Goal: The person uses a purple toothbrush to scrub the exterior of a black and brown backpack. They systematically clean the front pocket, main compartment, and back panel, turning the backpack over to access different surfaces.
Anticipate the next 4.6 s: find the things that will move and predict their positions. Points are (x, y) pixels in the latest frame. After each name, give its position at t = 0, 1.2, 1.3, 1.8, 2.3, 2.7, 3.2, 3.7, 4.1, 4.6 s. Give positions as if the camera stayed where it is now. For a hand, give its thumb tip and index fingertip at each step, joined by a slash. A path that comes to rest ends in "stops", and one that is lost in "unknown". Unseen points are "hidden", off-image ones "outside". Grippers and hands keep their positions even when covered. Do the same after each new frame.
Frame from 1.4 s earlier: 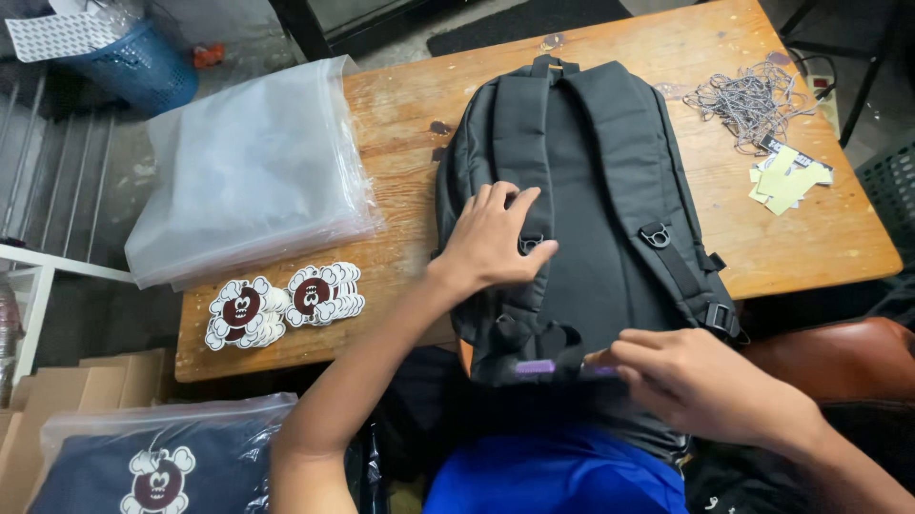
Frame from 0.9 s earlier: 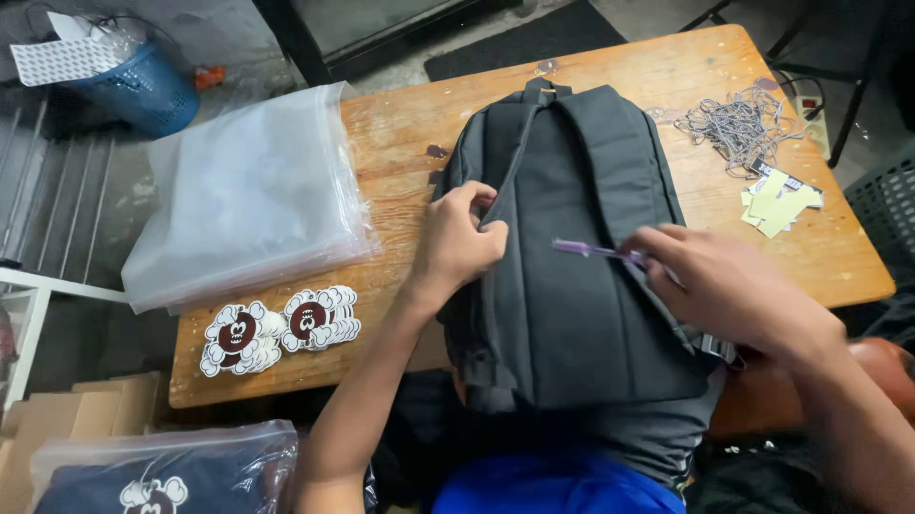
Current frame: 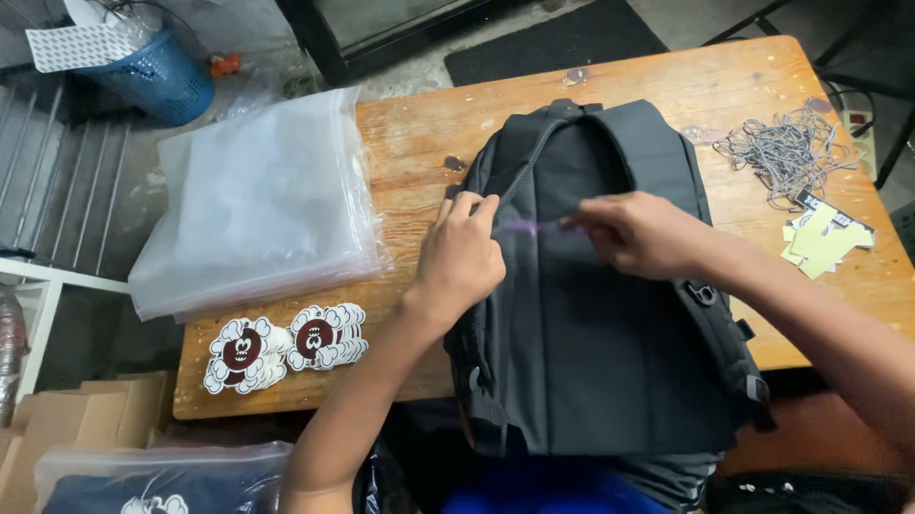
purple toothbrush: (558, 226) (588, 438) (586, 339) (586, 218) (591, 276) (636, 311) (656, 486) (611, 194) (633, 214) (714, 343)
left hand: (478, 243)/(494, 200) (517, 251)/(502, 218) (524, 258)/(502, 219) (526, 215)/(493, 163) (518, 223)/(526, 183) (565, 246)/(526, 187) (558, 248)/(526, 188) (565, 212)/(563, 162) (559, 224)/(560, 178) (570, 232)/(578, 171)
right hand: (594, 235)/(579, 232) (625, 442)/(605, 439) (638, 360)/(612, 348) (625, 237)/(608, 226) (624, 298)/(601, 282) (679, 315)/(644, 315) (703, 491)/(685, 484) (641, 223)/(627, 204) (666, 232)/(650, 217) (755, 363)/(725, 351)

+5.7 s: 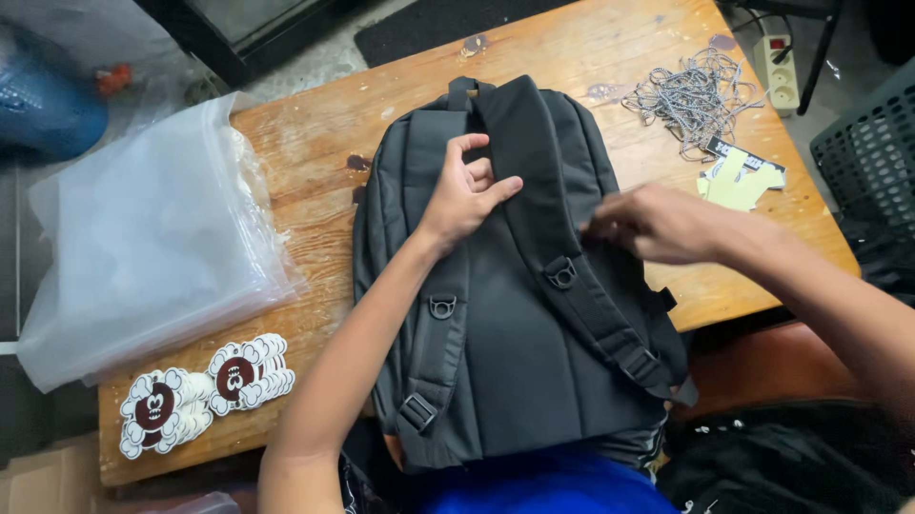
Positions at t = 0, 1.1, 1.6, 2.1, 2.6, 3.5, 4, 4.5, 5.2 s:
purple toothbrush: (592, 228) (632, 231) (621, 111) (726, 332) (553, 97) (544, 117) (606, 278) (641, 361) (688, 400)
left hand: (516, 180)/(487, 143) (531, 212)/(507, 181) (524, 214)/(498, 178) (527, 214)/(514, 196) (527, 222)/(514, 199) (510, 216)/(516, 201) (514, 199)/(525, 201) (534, 221)/(523, 218) (583, 287)/(598, 263)
right hand: (618, 231)/(602, 243) (676, 235)/(672, 246) (653, 120)/(635, 120) (784, 336)/(754, 343) (577, 110)/(564, 102) (574, 123)/(557, 118) (646, 272)/(629, 281) (675, 358)/(692, 368) (752, 417)/(725, 416)

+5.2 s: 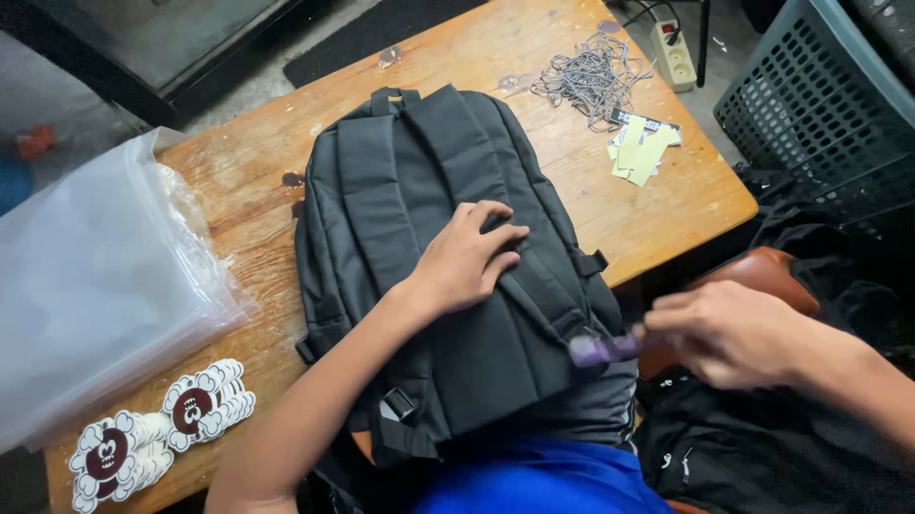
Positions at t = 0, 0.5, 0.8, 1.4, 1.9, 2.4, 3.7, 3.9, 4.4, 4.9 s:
purple toothbrush: (626, 343) (615, 334) (468, 168) (409, 200) (401, 196) (412, 200) (482, 409) (466, 329) (386, 349) (389, 402)
black and brown backpack: (455, 271) (451, 276) (460, 267) (458, 261) (467, 269) (464, 266) (463, 259) (441, 271) (432, 273) (438, 279)
left hand: (516, 257)/(525, 233) (390, 205)/(393, 178) (380, 212)/(334, 178) (387, 236)/(349, 190) (363, 233)/(369, 197) (362, 228)/(378, 201) (383, 234)/(351, 195) (341, 249)/(325, 209) (335, 357)/(294, 306) (311, 365)/(303, 331)
right hand: (681, 344)/(660, 350) (669, 328)/(645, 336) (503, 172)/(483, 167) (444, 206)/(432, 205) (433, 192)/(422, 192) (444, 207)/(433, 205) (527, 404)/(496, 411) (506, 343)/(484, 332) (435, 365)/(415, 357) (435, 405)/(403, 410)

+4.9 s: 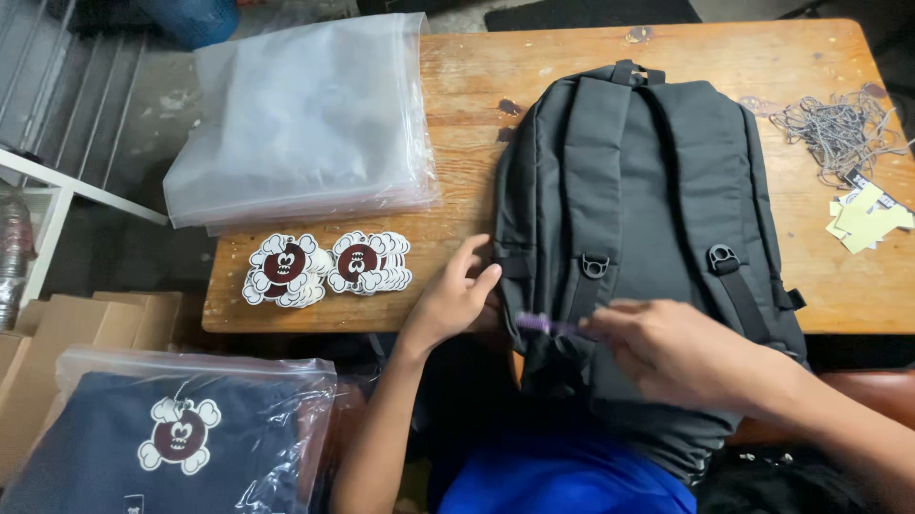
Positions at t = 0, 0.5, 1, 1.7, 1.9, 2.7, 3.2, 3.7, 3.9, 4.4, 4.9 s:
purple toothbrush: (572, 330) (572, 274) (577, 336) (556, 309) (538, 347) (572, 203) (542, 148) (543, 141) (533, 106) (718, 96) (870, 263)
black and brown backpack: (643, 246) (640, 242) (644, 243) (634, 242) (632, 236) (639, 235) (628, 223) (632, 223) (636, 229) (649, 233) (679, 245)
left hand: (496, 269)/(487, 239) (506, 278)/(509, 261) (511, 274)/(512, 256) (526, 293)/(517, 253) (526, 294)/(517, 256) (530, 289)/(512, 277) (528, 299)/(510, 268) (528, 301)/(517, 231) (528, 302)/(523, 242) (533, 280)/(538, 244) (799, 247)/(760, 250)
right hand: (622, 350)/(582, 342) (621, 296)/(590, 276) (632, 363)/(591, 336) (593, 291)/(565, 306) (582, 333)/(553, 340) (627, 206)/(595, 205) (585, 152)/(570, 151) (587, 135)/(568, 137) (573, 108)/(555, 106) (717, 135)/(729, 132) (798, 286)/(839, 291)

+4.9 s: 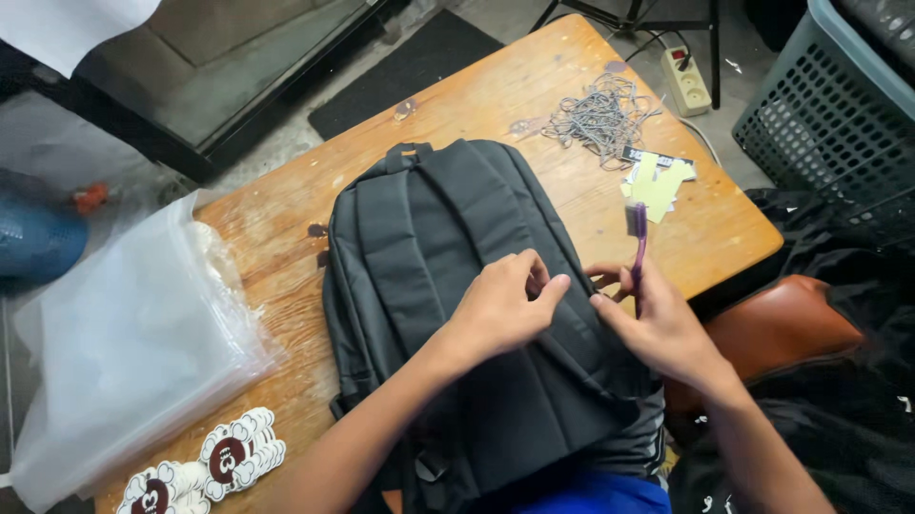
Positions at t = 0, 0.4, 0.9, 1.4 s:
purple toothbrush: (639, 257) (609, 308) (637, 243) (608, 225)
left hand: (564, 281)/(544, 291) (588, 264)/(554, 282) (585, 230)/(554, 273) (522, 283)/(531, 304)
right hand: (598, 301)/(629, 293) (568, 332)/(600, 334) (590, 285)/(625, 276) (619, 235)/(609, 261)

